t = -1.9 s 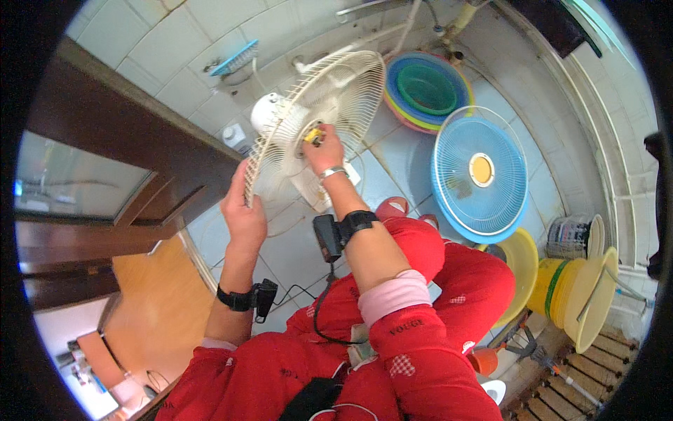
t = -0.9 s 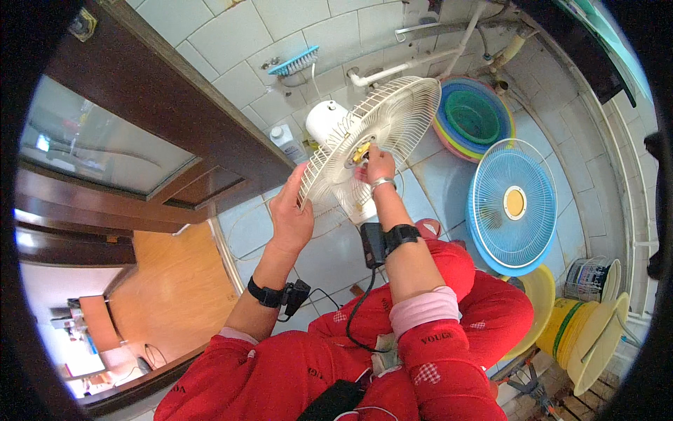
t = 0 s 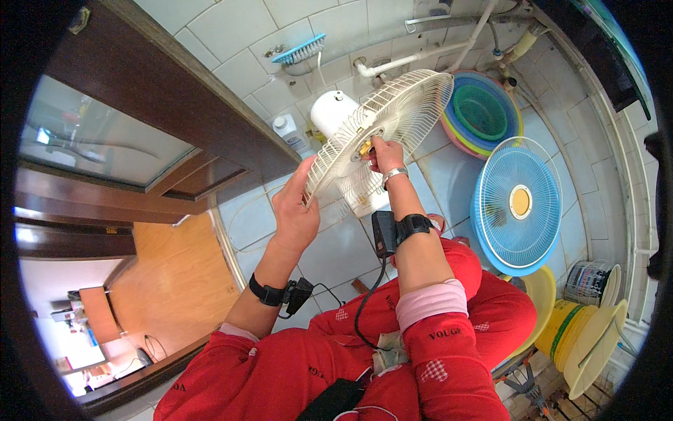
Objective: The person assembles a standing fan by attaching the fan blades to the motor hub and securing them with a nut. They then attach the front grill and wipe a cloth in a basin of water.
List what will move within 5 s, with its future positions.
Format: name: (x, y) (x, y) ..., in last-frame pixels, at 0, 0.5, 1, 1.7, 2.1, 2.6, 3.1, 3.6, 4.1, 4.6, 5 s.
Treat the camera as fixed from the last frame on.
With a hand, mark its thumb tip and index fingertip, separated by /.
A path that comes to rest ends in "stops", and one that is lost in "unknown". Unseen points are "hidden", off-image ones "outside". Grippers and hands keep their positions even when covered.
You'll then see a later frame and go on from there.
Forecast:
left hand: (310, 190)/(312, 156) (313, 194)/(312, 156) (326, 139)/(346, 117) (340, 140)/(351, 122) (339, 140)/(351, 118) (341, 142)/(353, 118) (344, 142)/(357, 117) (344, 143)/(358, 116) (340, 142)/(355, 114) (282, 149)/(282, 138) (332, 225)/(320, 214)
right hand: (371, 137)/(372, 147) (375, 134)/(365, 146) (374, 136)/(365, 149) (376, 134)/(362, 147) (367, 145)/(377, 140) (362, 150)/(377, 142) (363, 148)/(378, 141) (363, 149)/(378, 139) (365, 151)/(381, 136) (564, 210)/(556, 195) (574, 336)/(574, 329)

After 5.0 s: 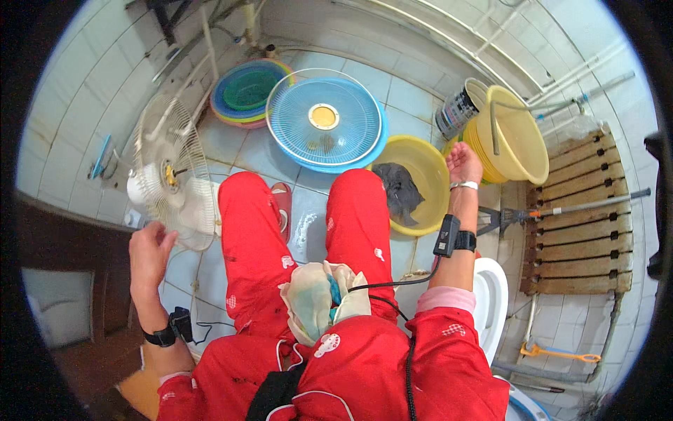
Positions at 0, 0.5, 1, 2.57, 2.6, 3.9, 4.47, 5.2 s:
left hand: (168, 236)/(159, 236) (250, 191)/(243, 173) (216, 230)/(217, 220) (161, 193)/(151, 163) unknown
right hand: (461, 144)/(457, 141) (423, 203)/(416, 205) (425, 141)/(421, 139) (178, 181)/(185, 171) (178, 180)/(185, 171) (171, 206)/(183, 197) (331, 100)/(321, 103) (418, 208)/(415, 209)

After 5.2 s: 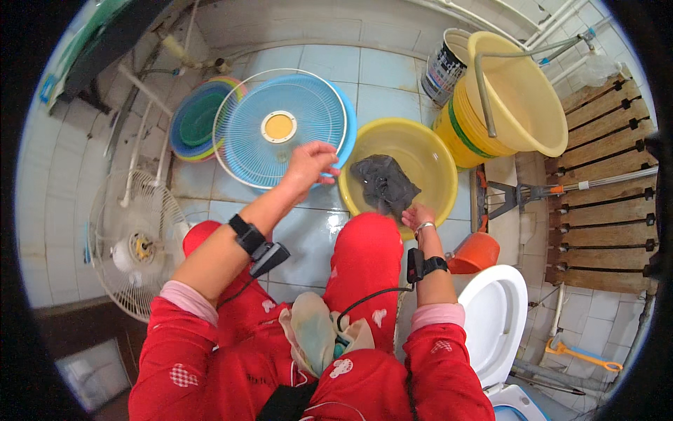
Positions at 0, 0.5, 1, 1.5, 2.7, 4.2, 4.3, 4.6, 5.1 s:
pale green fan blade: hidden hidden (94, 15) (92, 20) (109, 236) (170, 245) (168, 245) (164, 243) (175, 234)
left hand: (333, 157)/(335, 154) (372, 179)/(371, 177) (266, 190)/(272, 180) (267, 201)/(277, 189) (143, 264)/(123, 250) (127, 260)/(118, 248) (127, 251)/(119, 240) (140, 242)/(132, 231) (139, 243)/(131, 232)
right hand: (413, 202)/(410, 204) (396, 178)/(397, 181) (279, 36)/(277, 50) outside (207, 212)/(207, 183) (176, 227)/(177, 237) (174, 227)/(175, 236) (170, 221)/(170, 233) (182, 216)/(180, 233)

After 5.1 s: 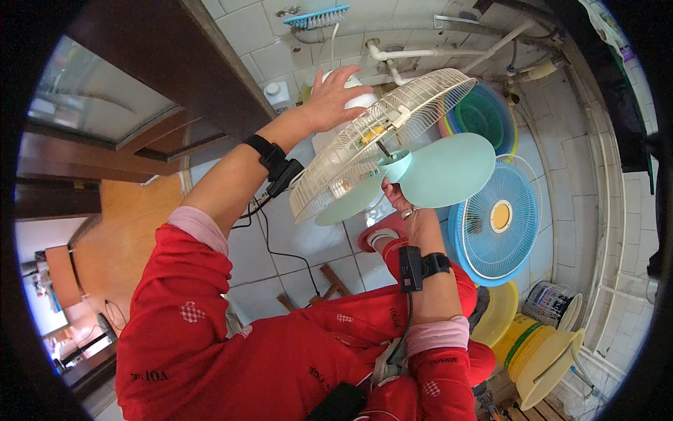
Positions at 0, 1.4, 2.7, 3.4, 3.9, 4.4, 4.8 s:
pale green fan blade: (395, 166) (397, 163) (408, 169) (403, 166) stops
right hand: (412, 161)/(391, 164) (408, 149)/(392, 157) (416, 162)/(410, 161) (416, 168)/(405, 161) (406, 164)/(407, 159) (405, 151)/(399, 149) (406, 154)/(400, 150)

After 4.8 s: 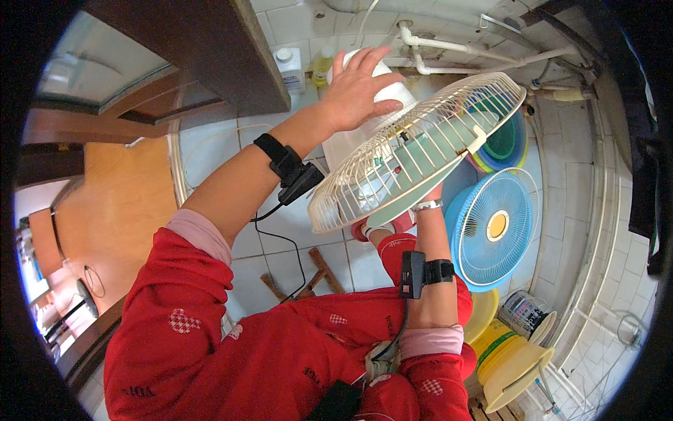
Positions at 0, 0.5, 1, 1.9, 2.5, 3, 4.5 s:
white electric fan with rear grille: (401, 137) (402, 137) (405, 138) (402, 140) (403, 139) (401, 139) (391, 117)
pale green fan blade: (421, 160) hidden hidden hidden hidden hidden (410, 143)
left hand: (398, 107)/(398, 80) (397, 110)/(399, 82) (398, 112)/(399, 84) (397, 73)/(389, 68) (391, 74)/(385, 75) (387, 71)/(381, 72) (371, 62)/(362, 55)

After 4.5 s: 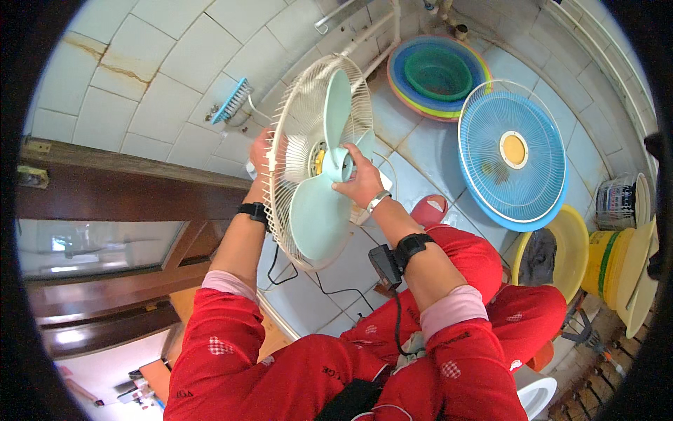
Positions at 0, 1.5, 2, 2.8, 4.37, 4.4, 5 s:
left hand: (285, 134)/(279, 135) (584, 292)/(579, 295) (542, 252)/(538, 253) (535, 252)/(534, 255) (538, 251)/(537, 259) (538, 254)/(537, 262) (542, 254)/(534, 254)
right hand: (335, 186)/(347, 146) (609, 280)/(605, 278) (540, 274)/(541, 275) (540, 264)/(538, 265) (539, 260)/(537, 262) (540, 262)/(538, 264) (543, 272)/(543, 267)

